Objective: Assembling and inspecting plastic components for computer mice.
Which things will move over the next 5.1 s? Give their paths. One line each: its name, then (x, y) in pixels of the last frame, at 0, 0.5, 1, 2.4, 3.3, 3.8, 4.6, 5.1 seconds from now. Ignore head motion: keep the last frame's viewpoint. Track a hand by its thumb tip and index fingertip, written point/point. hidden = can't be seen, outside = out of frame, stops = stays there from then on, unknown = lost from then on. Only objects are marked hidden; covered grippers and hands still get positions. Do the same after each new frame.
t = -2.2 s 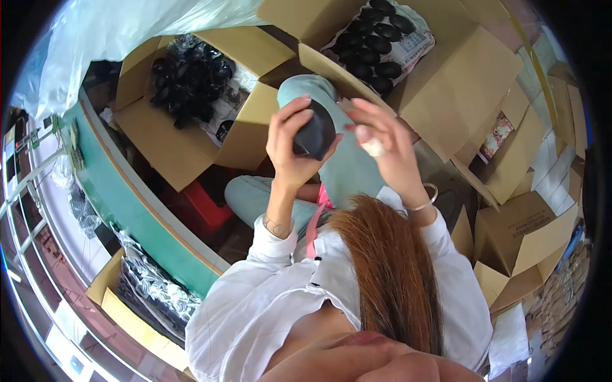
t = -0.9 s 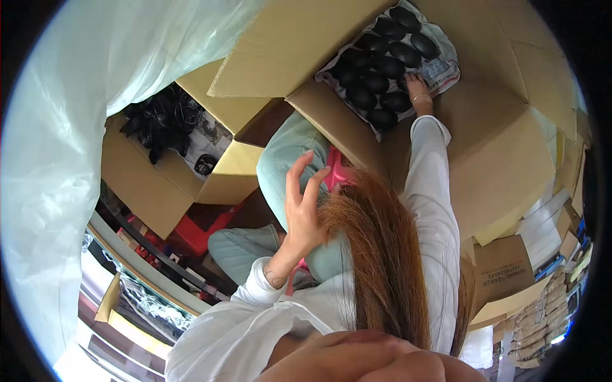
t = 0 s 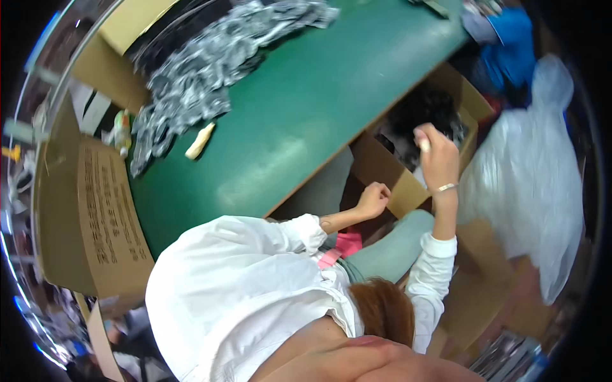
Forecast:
black mouse button plate: hidden (254, 70) (261, 85) (442, 237) (408, 281) (411, 278) (425, 265) (419, 264)
black mouse shell body: hidden hidden hidden (421, 208) (394, 257) (393, 258) (423, 248) (422, 250)
left hand: (383, 199)/(386, 197) (353, 203)/(354, 195) (372, 182)/(373, 172) (419, 187)/(423, 175) (402, 229)/(410, 215) (401, 233)/(411, 218) (428, 217)/(429, 219) (429, 230)/(427, 226)
right hand: (419, 137)/(418, 136) (263, 65)/(262, 62) (260, 86)/(255, 64) (445, 246)/(453, 245) (412, 287)/(413, 282) (423, 286)/(425, 278) (424, 275)/(439, 264) (420, 274)/(431, 260)

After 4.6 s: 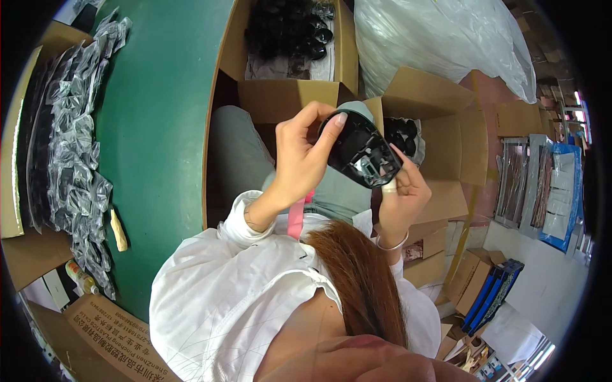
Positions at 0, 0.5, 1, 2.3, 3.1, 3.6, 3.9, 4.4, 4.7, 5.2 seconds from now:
black mouse button plate: (375, 162) (368, 166) (368, 163) (364, 150) (350, 144) (345, 143) (347, 141) (345, 150) (354, 159) (351, 156)
black mouse shell body: (359, 148) (359, 151) (363, 146) (363, 141) (353, 130) (345, 131) (347, 130) (346, 133) (355, 144) (352, 145)
left hand: (335, 118)/(339, 117) (348, 128)/(344, 125) (367, 148)/(359, 129) (354, 139)/(357, 126) (347, 122)/(346, 114) (350, 128)/(348, 121) (350, 126)/(348, 120) (351, 127)/(352, 113) (366, 142)/(370, 122) (360, 145)/(365, 130)
right hand: (383, 170)/(389, 148) (377, 174)/(378, 151) (369, 162)/(383, 147) (360, 137)/(366, 133) (354, 133)/(355, 129) (355, 133)/(359, 129) (356, 131)/(358, 130) (352, 133)/(357, 129) (356, 140)/(364, 139) (353, 142)/(359, 140)

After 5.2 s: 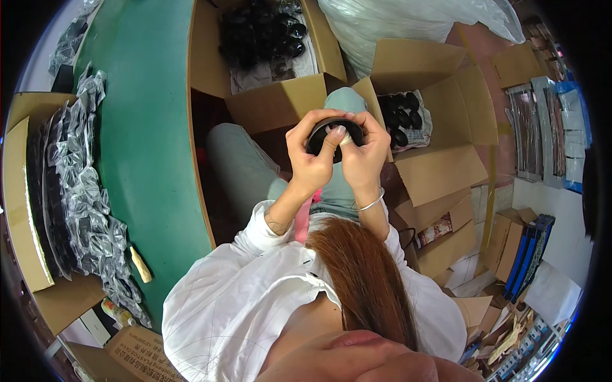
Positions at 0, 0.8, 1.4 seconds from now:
black mouse button plate: (337, 148) (329, 143) (342, 119)
black mouse shell body: (335, 137) (325, 125) (325, 114)
left hand: (343, 134)/(344, 118) (327, 118)/(330, 105) (321, 116)/(319, 109)

